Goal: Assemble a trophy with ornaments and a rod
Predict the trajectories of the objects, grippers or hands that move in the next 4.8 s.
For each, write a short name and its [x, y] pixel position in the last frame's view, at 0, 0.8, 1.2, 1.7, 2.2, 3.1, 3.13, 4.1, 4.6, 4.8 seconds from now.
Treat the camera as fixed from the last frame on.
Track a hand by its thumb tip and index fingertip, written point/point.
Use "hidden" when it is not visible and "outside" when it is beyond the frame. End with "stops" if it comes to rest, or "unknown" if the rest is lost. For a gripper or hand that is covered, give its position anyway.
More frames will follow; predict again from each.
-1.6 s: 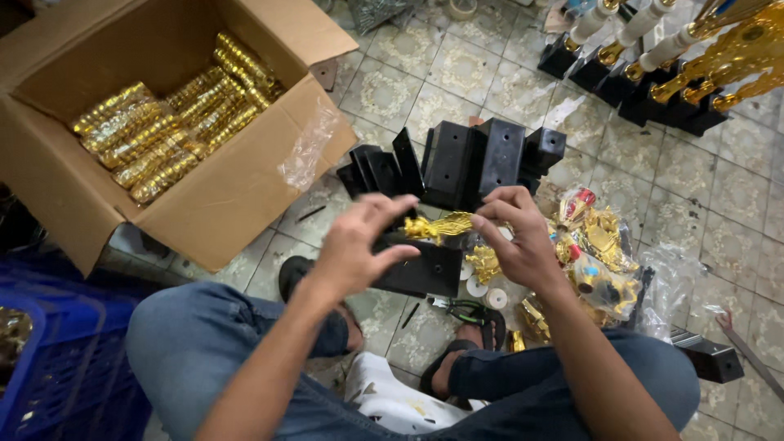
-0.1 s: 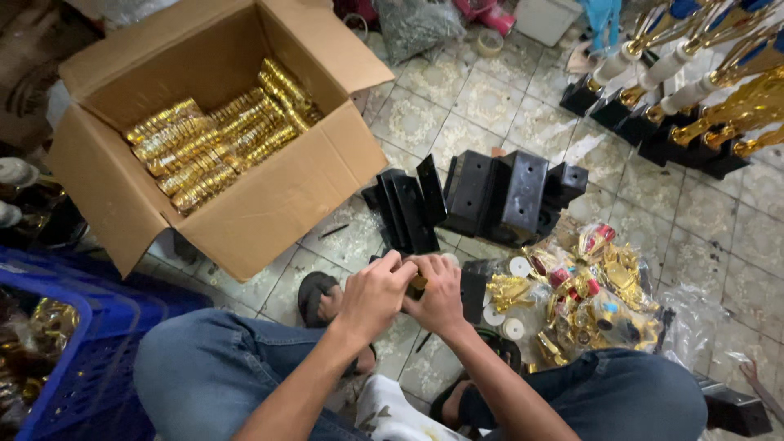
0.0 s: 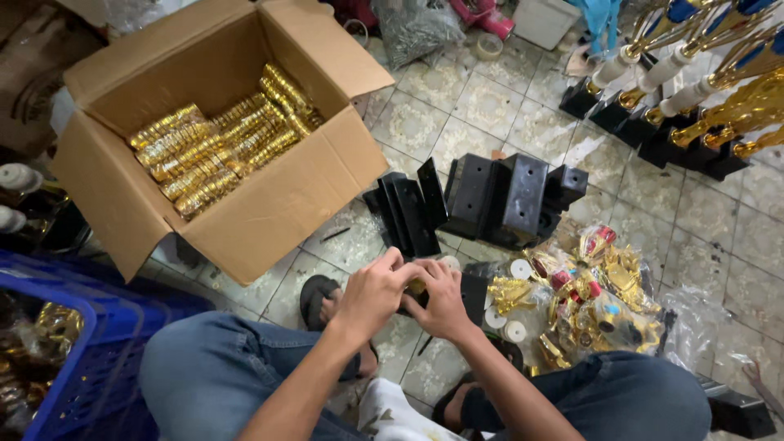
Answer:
gold winged ornament: [416, 288] [413, 273] [412, 282] [410, 276] [407, 279] [409, 280] [408, 284] [405, 281] stops
left hand: [415, 283]/[420, 281] [434, 302]/[413, 261] [419, 297]/[416, 264] [389, 292]/[403, 245] [382, 288]/[379, 284] stops
right hand: [404, 306]/[409, 288] [408, 294]/[419, 289] [407, 298]/[414, 285] [402, 299]/[417, 285] [395, 305]/[418, 285] [397, 321]/[404, 278] [398, 320]/[407, 285] [405, 306]/[416, 287] [400, 305]/[403, 280] [389, 300]/[415, 283]

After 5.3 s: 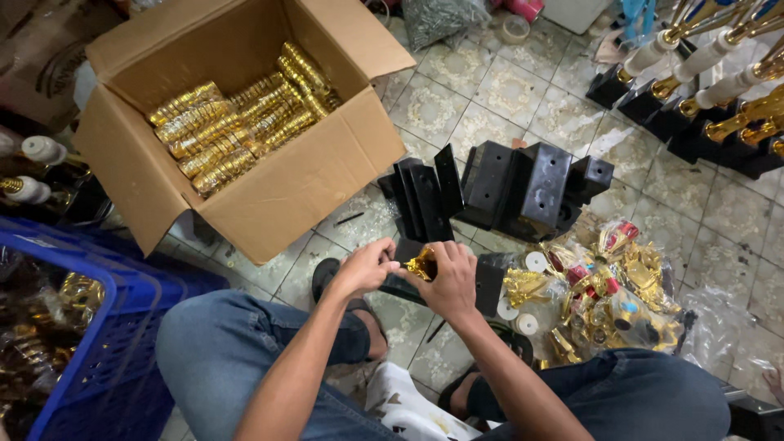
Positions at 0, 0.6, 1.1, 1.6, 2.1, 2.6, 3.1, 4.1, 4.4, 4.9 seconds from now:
right hand: [403, 286]/[424, 262] [415, 289]/[423, 270] [409, 285]/[420, 272] [411, 283]/[430, 272] [419, 285]/[422, 256] [418, 280]/[431, 266] [420, 287]/[421, 273] [412, 281]/[424, 265] [413, 283]/[429, 272] [407, 280]/[428, 284]

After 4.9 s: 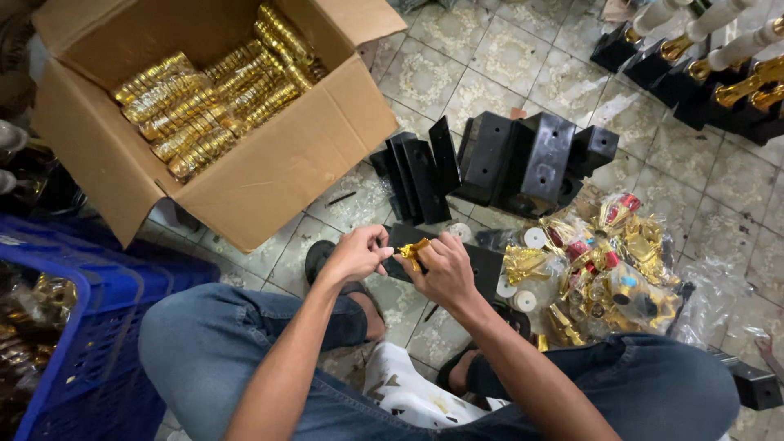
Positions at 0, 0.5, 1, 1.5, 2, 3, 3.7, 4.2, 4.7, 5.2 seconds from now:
gold winged ornament: hidden hidden hidden [609, 200] [517, 178] [495, 174] [483, 195] [558, 161] [544, 208] [534, 237]
clear plastic wrapper: hidden hidden hidden [677, 196] [579, 184] [554, 192] [514, 206] [434, 109] [422, 207] [422, 207]
left hand: [392, 261]/[390, 260] [379, 228]/[380, 223] [410, 182]/[409, 189] [557, 207]/[547, 198] [469, 173]/[479, 177] [444, 162]/[450, 154] [456, 165]/[459, 169] [352, 108]/[356, 96] [509, 228]/[513, 200] [493, 267]/[506, 223]
right hand: [403, 265]/[424, 269] [512, 240]/[522, 244] [543, 276]/[546, 290] [665, 200]/[650, 229] [626, 189]/[618, 195] [577, 227]/[563, 199] [531, 221]/[528, 211] [589, 189]/[579, 190] [585, 207]/[571, 206] [515, 254]/[505, 245]

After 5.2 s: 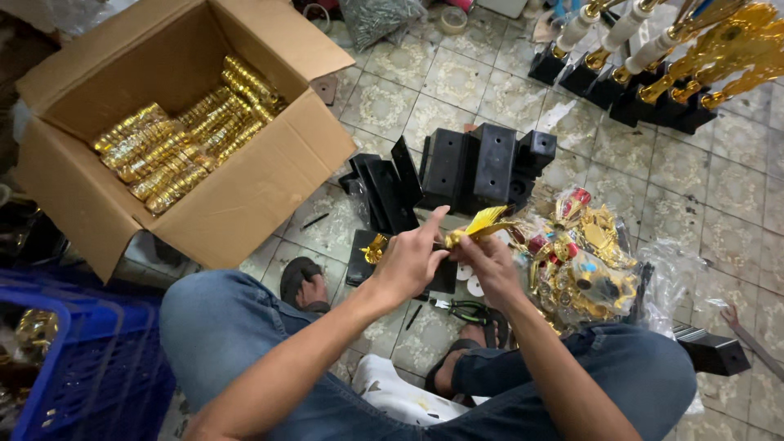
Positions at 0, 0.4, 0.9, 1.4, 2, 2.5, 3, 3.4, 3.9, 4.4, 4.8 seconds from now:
gold winged ornament: [478, 228] [453, 245] [450, 272] [450, 276] [453, 262] [452, 255] [453, 264] [442, 265] [444, 267] [445, 264] [442, 259]
left hand: [445, 259]/[449, 217] [433, 252]/[445, 238] [458, 273]/[446, 258] [466, 292]/[457, 248] [471, 283]/[443, 259] [461, 290]/[450, 247] [436, 276]/[436, 248] [409, 310]/[412, 263] [398, 296]/[404, 250] [401, 288]/[408, 247] [399, 286]/[409, 247]
right hand: [465, 246]/[457, 240] [443, 267]/[443, 264] [443, 279]/[445, 266] [432, 284]/[446, 274] [447, 273]/[453, 279] [434, 282]/[448, 270] [436, 284]/[448, 272] [437, 285]/[446, 270] [440, 289]/[440, 269] [427, 281]/[435, 263] [435, 281]/[446, 269]

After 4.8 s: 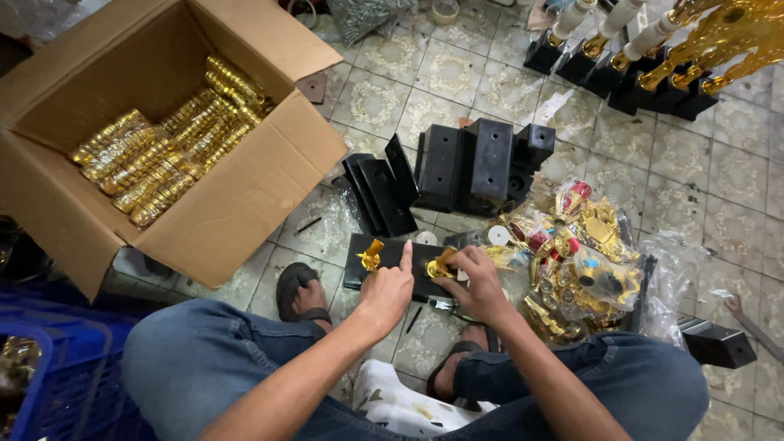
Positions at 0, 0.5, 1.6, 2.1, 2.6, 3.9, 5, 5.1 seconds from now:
right hand: [435, 286]/[446, 273] [428, 288]/[456, 277] [425, 291]/[434, 259] [433, 293]/[436, 271] [436, 291]/[441, 272] [426, 292]/[439, 262] stops

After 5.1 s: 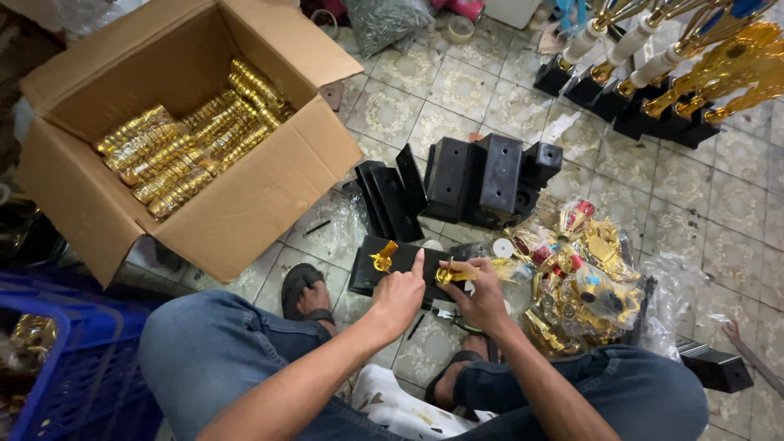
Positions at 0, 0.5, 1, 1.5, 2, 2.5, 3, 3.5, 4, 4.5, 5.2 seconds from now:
black tiered trophy base: [405, 271] [405, 271] [405, 271] [405, 271] [405, 271] [405, 271] [412, 282] [417, 291] [412, 293] [400, 285] [357, 282]
left hand: [410, 292]/[418, 257] [410, 293]/[419, 259] [412, 293]/[421, 260] [413, 297]/[421, 263] [409, 296]/[418, 261] [367, 325]/[354, 316] [372, 279]/[369, 248] [388, 284]/[398, 245] [383, 291]/[389, 251] [377, 305]/[367, 296] [430, 365]/[418, 367]
right hand: [442, 293]/[447, 271] [438, 290]/[446, 277] [461, 289]/[441, 260] [453, 271]/[454, 273] [441, 287]/[470, 299] [467, 314]/[477, 279] [440, 268]/[422, 269] [437, 276]/[436, 258] [423, 290]/[431, 261] [480, 315]/[480, 295] [615, 368]/[643, 375]

